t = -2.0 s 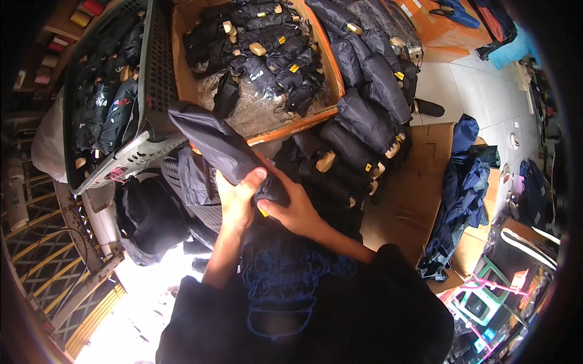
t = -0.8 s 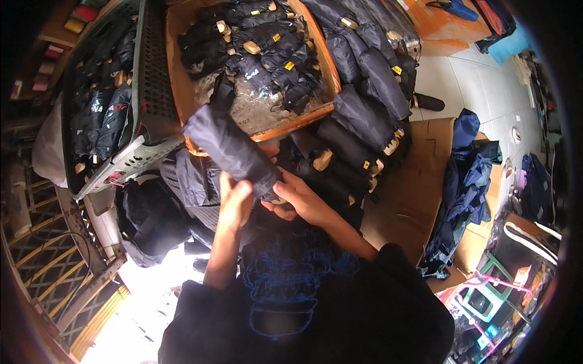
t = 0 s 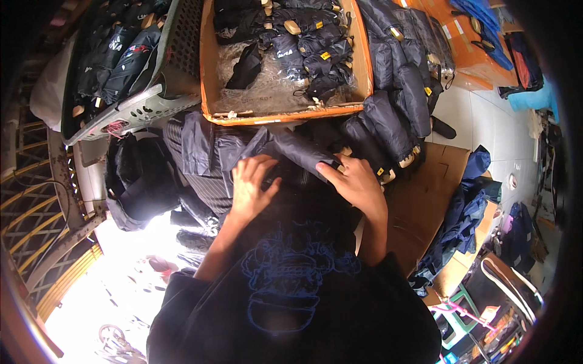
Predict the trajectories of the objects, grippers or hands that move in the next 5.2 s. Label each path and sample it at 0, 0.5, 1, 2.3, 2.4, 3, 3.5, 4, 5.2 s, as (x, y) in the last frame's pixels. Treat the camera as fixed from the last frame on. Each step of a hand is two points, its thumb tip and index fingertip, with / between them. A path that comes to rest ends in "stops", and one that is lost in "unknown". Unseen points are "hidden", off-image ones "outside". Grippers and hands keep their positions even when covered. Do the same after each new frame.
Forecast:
black folded umbrella with wooden handle: hidden hidden hidden (326, 32) (341, 41) (317, 168) (314, 166) (305, 164) (292, 168)
dark grey umbrella sleeve: (255, 150) (262, 152) (275, 147) (243, 120) (255, 114) (284, 103) (278, 109) (268, 119) (278, 126)
left hand: (277, 183)/(273, 159) (245, 172)/(249, 163) (279, 174)/(273, 146) (232, 134)/(228, 124) (244, 125)/(241, 115) (284, 133)/(286, 121) (284, 147)/(289, 135) (279, 159)/(281, 151) (255, 120)/(294, 124)
right hand: (322, 166)/(335, 171) (307, 149)/(321, 143) (288, 141)/(285, 130) (339, 21)/(343, 15) (368, 30)/(356, 26) (310, 146)/(310, 134) (303, 157)/(311, 132) (291, 169)/(311, 136) (283, 192)/(297, 147)

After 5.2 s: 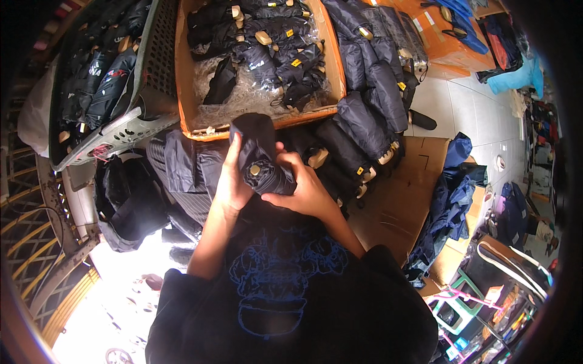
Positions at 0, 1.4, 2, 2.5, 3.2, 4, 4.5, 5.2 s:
black folded umbrella with wooden handle: (271, 177) (300, 173) (277, 195) (276, 199) (267, 196) (258, 196) (253, 198) (255, 200)
dark grey umbrella sleeve: (254, 138) (224, 108) (227, 161) (222, 166) (222, 165) (218, 169) (218, 168) (227, 169)
left hand: (232, 134)/(270, 135) (221, 103)/(225, 89) (237, 174)/(223, 160) (238, 186)/(228, 177) (230, 188)/(231, 183) (227, 198)/(226, 192) (226, 198)/(223, 194) (234, 196)/(232, 194)
right hand: (266, 201)/(275, 157) (293, 176)/(295, 146) (276, 179)/(256, 174) (279, 187)/(254, 182) (262, 204)/(256, 176) (256, 206)/(246, 170) (245, 208)/(246, 169) (255, 195)/(255, 172)

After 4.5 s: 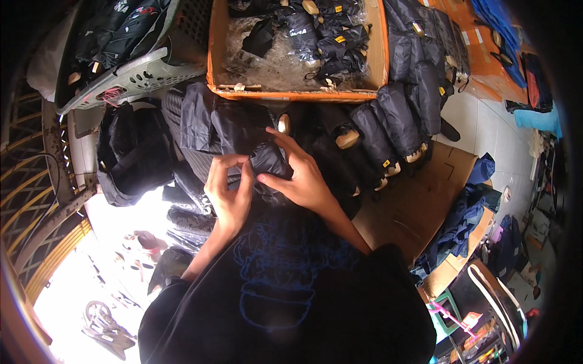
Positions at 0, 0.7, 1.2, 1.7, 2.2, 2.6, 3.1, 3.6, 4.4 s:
black folded umbrella with wooden handle: (273, 168) (275, 171) (278, 171) (277, 173) (272, 174) (274, 166) (272, 161) (272, 155) (271, 131)
dark grey umbrella sleeve: (241, 129) (250, 133) (263, 130) (258, 132) (257, 128) (263, 126) (261, 116) (260, 111) (249, 96)
left hand: (244, 164)/(242, 159) (251, 163)/(251, 160) (258, 159)/(256, 156) (255, 170)/(254, 169) (252, 144)/(257, 141) (272, 154)/(271, 151) (259, 151)/(263, 140) (270, 159)/(283, 138) (289, 142)/(284, 115)
right hand: (263, 178)/(271, 136) (275, 165)/(280, 141) (285, 156)/(290, 146) (285, 163)/(289, 155) (274, 178)/(275, 154) (272, 176)/(282, 154) (273, 178)/(281, 146) (275, 166)/(282, 153) (280, 153)/(291, 129)

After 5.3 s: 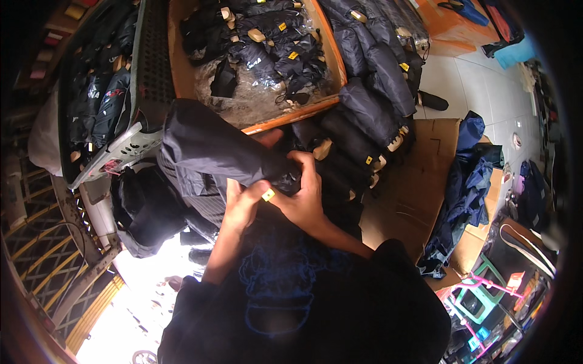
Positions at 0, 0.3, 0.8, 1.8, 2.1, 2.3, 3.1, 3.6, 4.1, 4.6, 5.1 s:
black folded umbrella with wooden handle: (251, 162) (247, 168) (272, 164) (259, 142) (260, 143) (263, 145) (250, 152) (260, 121) (273, 125) (260, 149) (355, 163)
dark grey umbrella sleeve: (219, 146) (220, 154) (258, 155) (255, 137) (256, 140) (259, 141) (244, 148) (257, 118) (270, 122) (257, 146) (354, 162)
left hand: (266, 180)/(259, 138) (260, 166)/(249, 143) (274, 176)/(268, 146) (243, 153)/(251, 135) (268, 165)/(274, 153) (270, 167)/(276, 152) (193, 137)/(236, 121) (254, 151)/(273, 142) (286, 166)/(289, 149) (266, 169)/(259, 143) (328, 188)/(327, 172)
right hand: (262, 189)/(286, 157) (264, 192)/(287, 158) (324, 148)/(293, 141) (267, 186)/(264, 158) (266, 180)/(277, 153) (269, 177)/(285, 156) (260, 193)/(265, 170) (275, 171)/(279, 144) (269, 169)/(285, 153) (267, 185)/(260, 161) (347, 193)/(352, 157)

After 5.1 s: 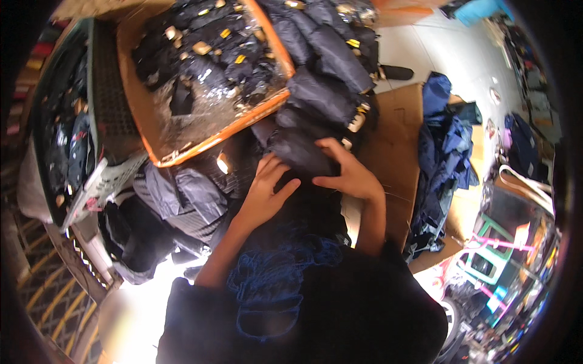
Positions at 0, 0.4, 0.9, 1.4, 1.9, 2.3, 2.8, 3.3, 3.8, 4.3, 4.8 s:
black folded umbrella with wooden handle: (303, 155) (291, 161) (296, 164) stops
dark grey umbrella sleeve: (302, 154) (289, 160) (296, 164) stops
black folded umbrella with wooden handle: (245, 64) (245, 64) (245, 64) (246, 54) (256, 66) (228, 79) (232, 204) (231, 203) (229, 214) (229, 217) (231, 212)
dark grey umbrella sleeve: (202, 193) (191, 189) (199, 188) (172, 191) (182, 184) (156, 191) (166, 183) (176, 184) (189, 181) (190, 180) (181, 183)
left hand: (296, 183)/(292, 168) (209, 188)/(199, 173) (188, 189)/(182, 186) (190, 202)/(185, 192) (218, 185)/(206, 178) (183, 198)/(180, 196) (191, 192)/(186, 189) (201, 202)/(196, 197) (206, 206)/(202, 201) (207, 206)/(201, 202) (212, 206)/(209, 204)
right hand: (315, 184)/(313, 147) (309, 176)/(317, 151) (238, 96)/(233, 87) (253, 55)/(248, 48) (256, 72)/(242, 60) (217, 82)/(219, 62) (226, 201)/(202, 179) (225, 206)/(218, 170) (229, 209)/(225, 180) (231, 217)/(223, 185) (235, 215)/(229, 183)

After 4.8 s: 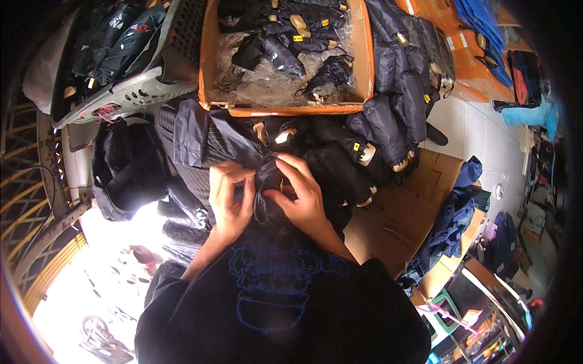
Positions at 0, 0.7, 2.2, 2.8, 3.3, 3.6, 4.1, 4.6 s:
black folded umbrella with wooden handle: (271, 191) (261, 190) (266, 195) (274, 201) (280, 197) (285, 193) (290, 193) (275, 182)
dark grey umbrella sleeve: (239, 138) (233, 146) (240, 150) (260, 156) (271, 144) (280, 142) (277, 149) (250, 137)
left hand: (249, 176)/(250, 173) (253, 160)/(259, 147) (266, 196)/(254, 166) (277, 200)/(266, 179) (264, 187)/(262, 166) (272, 190)/(267, 171) (279, 198)/(273, 191) (266, 155)/(256, 133)
right hand: (265, 194)/(277, 162) (260, 196)/(270, 166) (277, 185)/(278, 182) (292, 184)/(293, 183) (286, 181)/(288, 165) (281, 184)/(279, 168) (288, 190)/(281, 175) (272, 185)/(274, 166)

